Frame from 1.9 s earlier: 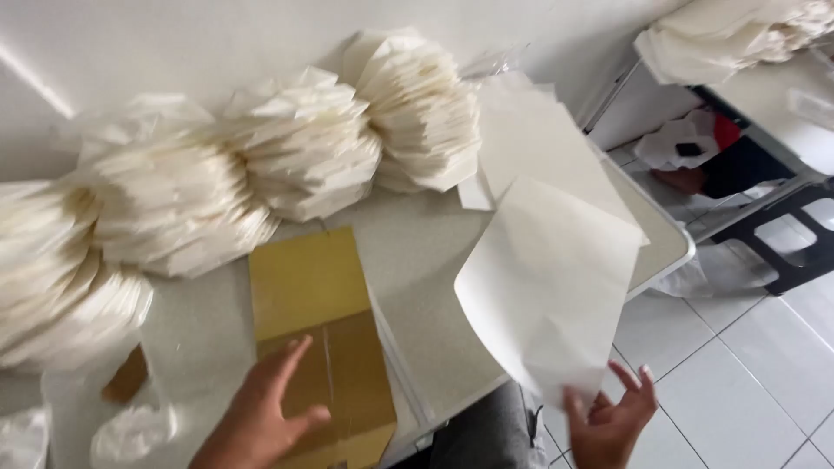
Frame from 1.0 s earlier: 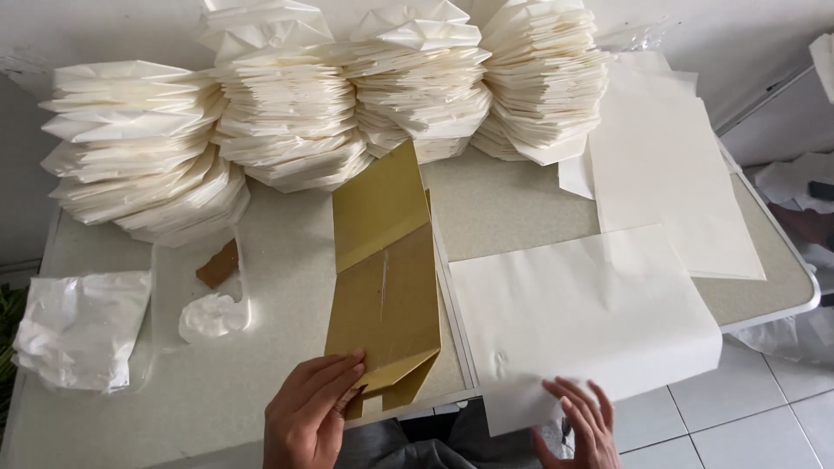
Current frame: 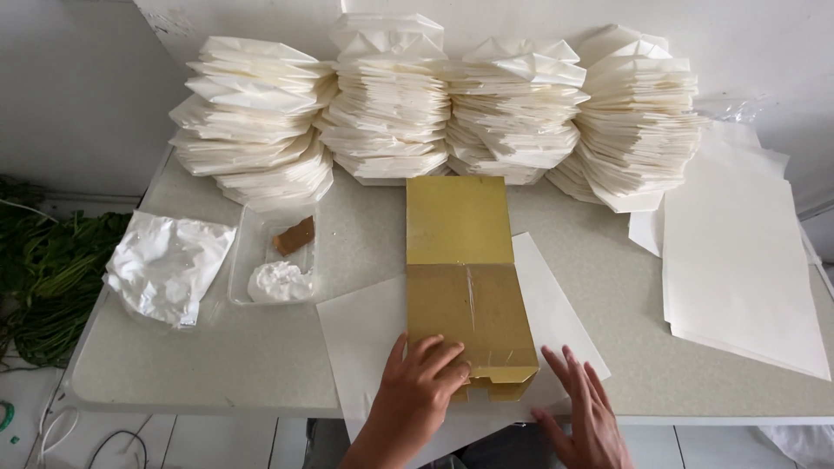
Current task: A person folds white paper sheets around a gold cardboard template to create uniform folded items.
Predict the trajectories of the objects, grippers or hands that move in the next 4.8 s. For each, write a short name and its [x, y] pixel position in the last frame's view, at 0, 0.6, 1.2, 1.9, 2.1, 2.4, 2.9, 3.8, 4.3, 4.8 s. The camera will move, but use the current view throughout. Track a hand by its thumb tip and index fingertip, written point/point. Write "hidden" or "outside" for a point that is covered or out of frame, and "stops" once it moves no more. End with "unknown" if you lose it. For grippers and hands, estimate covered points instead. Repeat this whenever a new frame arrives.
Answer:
white paper sheet: [459, 352] [467, 331] [465, 329] [465, 325] [461, 326] [460, 328] [444, 344] [454, 326] stops
gold cardboard template: [467, 284] [465, 282] [463, 281] [470, 283] [469, 283] [469, 280] [488, 275] [469, 250] stops
left hand: [449, 376]/[463, 369] [455, 377]/[457, 375] [447, 380]/[459, 369] [459, 387]/[465, 372] [465, 382]/[470, 369] [452, 379]/[457, 368] [470, 386]/[473, 380] [444, 343]/[455, 334] [458, 356]/[455, 325] [445, 374]/[416, 313]
right hand: [536, 409]/[568, 353] [512, 410]/[547, 369] [528, 414]/[549, 362] [525, 417]/[554, 353] [520, 422]/[545, 356] [525, 423]/[543, 360] [517, 423]/[568, 365] [515, 406]/[549, 354] [524, 406]/[554, 348] [510, 364]/[541, 296]

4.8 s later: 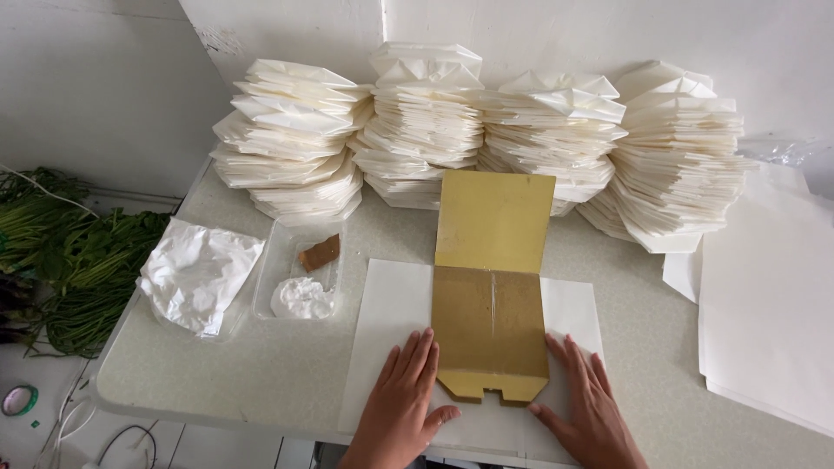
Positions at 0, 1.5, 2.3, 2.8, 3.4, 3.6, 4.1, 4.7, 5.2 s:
left hand: [461, 410]/[436, 343] [465, 407]/[447, 351] [465, 408]/[446, 356] [464, 405]/[446, 354] [462, 402]/[446, 352] [460, 401]/[445, 352] [446, 404]/[432, 340] [346, 392]/[332, 355] [370, 398]/[354, 357]
right hand: [530, 406]/[566, 337] [516, 413]/[551, 338] [517, 411]/[550, 340] [516, 412]/[549, 340] [517, 411]/[549, 340] [516, 410]/[547, 340] [521, 412]/[556, 341] [522, 404]/[559, 339] [526, 402]/[567, 338]

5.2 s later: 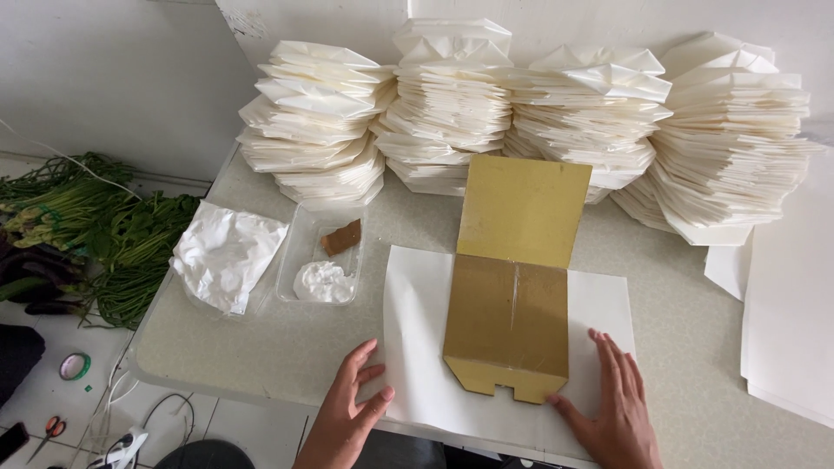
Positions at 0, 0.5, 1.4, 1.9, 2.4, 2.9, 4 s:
white paper sheet: [502, 349] [498, 350] [472, 354] [486, 355] [488, 355] [488, 358] [490, 363]
gold cardboard template: [513, 276] [513, 276] [513, 276] [513, 276] [513, 276] [509, 246] [514, 251]
left hand: [388, 385]/[375, 343] [400, 370]/[375, 325] [374, 322]/[415, 305] [468, 362]/[467, 317] [456, 440]/[465, 367] [445, 442]/[466, 368] [453, 456]/[468, 374]
right hand: [550, 398]/[596, 334] [622, 368]/[675, 346] [501, 355]/[517, 305] [501, 365]/[515, 310] [487, 451]/[502, 366] [482, 451]/[489, 424] [497, 465]/[482, 451]

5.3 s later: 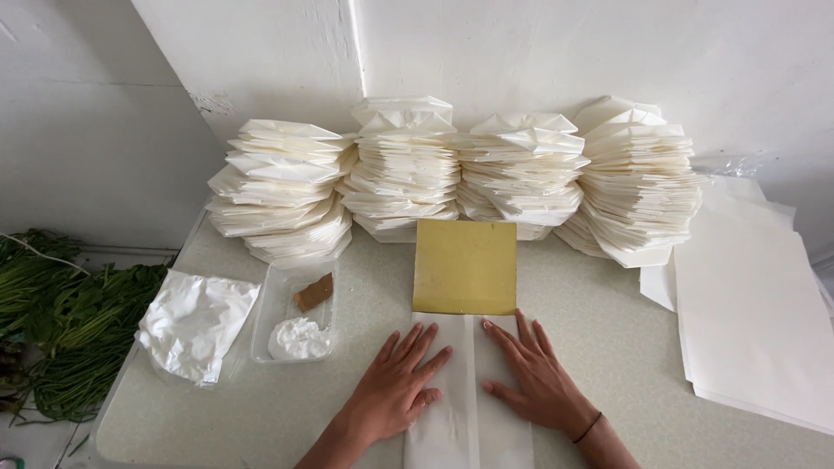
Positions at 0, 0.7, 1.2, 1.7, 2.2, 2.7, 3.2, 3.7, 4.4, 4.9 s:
left hand: [439, 392]/[450, 350] [442, 383]/[449, 344] [445, 381]/[449, 341] [447, 377]/[448, 336] [449, 378]/[447, 336] [458, 395]/[448, 337] outside/[465, 421] outside/[441, 414] outside/[468, 438] [430, 389]/[430, 343]
right hand: [481, 384]/[485, 323] outside/[489, 462] unknown

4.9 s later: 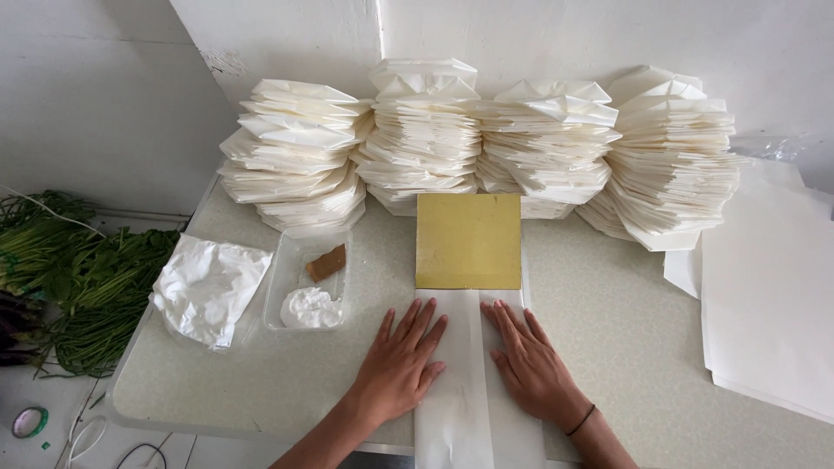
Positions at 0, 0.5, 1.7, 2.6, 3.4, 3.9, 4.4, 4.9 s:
left hand: [443, 364]/[445, 319] [464, 361]/[460, 311] [468, 372]/[462, 320] [456, 352]/[455, 303] [447, 412]/[469, 381] [474, 353]/[488, 316] [480, 430]/[481, 336] [442, 449]/[465, 403]
right hand: [496, 350]/[494, 305] [490, 354]/[483, 308] [502, 349]/[499, 309] [489, 335]/[483, 293] [491, 331]/[484, 291] [496, 449]/[500, 375] outside/[538, 421] outside/[537, 419]

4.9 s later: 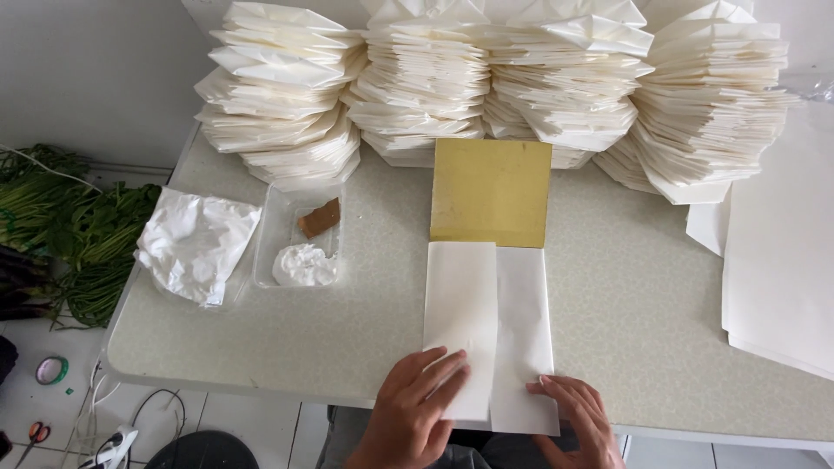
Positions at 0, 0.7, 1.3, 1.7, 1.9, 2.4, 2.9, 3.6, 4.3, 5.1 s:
white paper sheet: [489, 334] [449, 332] [431, 324] [431, 324] [431, 324] [431, 324] [431, 324] [454, 340] stops
left hand: [441, 410]/[465, 365] [334, 378]/[319, 340] [279, 304]/[245, 278] [286, 297]/[235, 262] [286, 296]/[237, 263] [285, 297]/[237, 263] [247, 313]/[214, 288] [507, 412]/[499, 367] [501, 407]/[499, 365] [500, 407]/[497, 360]
right hand: [534, 427]/[542, 379] [503, 421]/[513, 371] [379, 342]/[368, 298] [270, 292]/[284, 241] [268, 293]/[286, 247] [274, 281]/[284, 251] [444, 269]/[411, 274] [504, 274]/[492, 250] [508, 275]/[489, 257] [515, 284]/[489, 270]

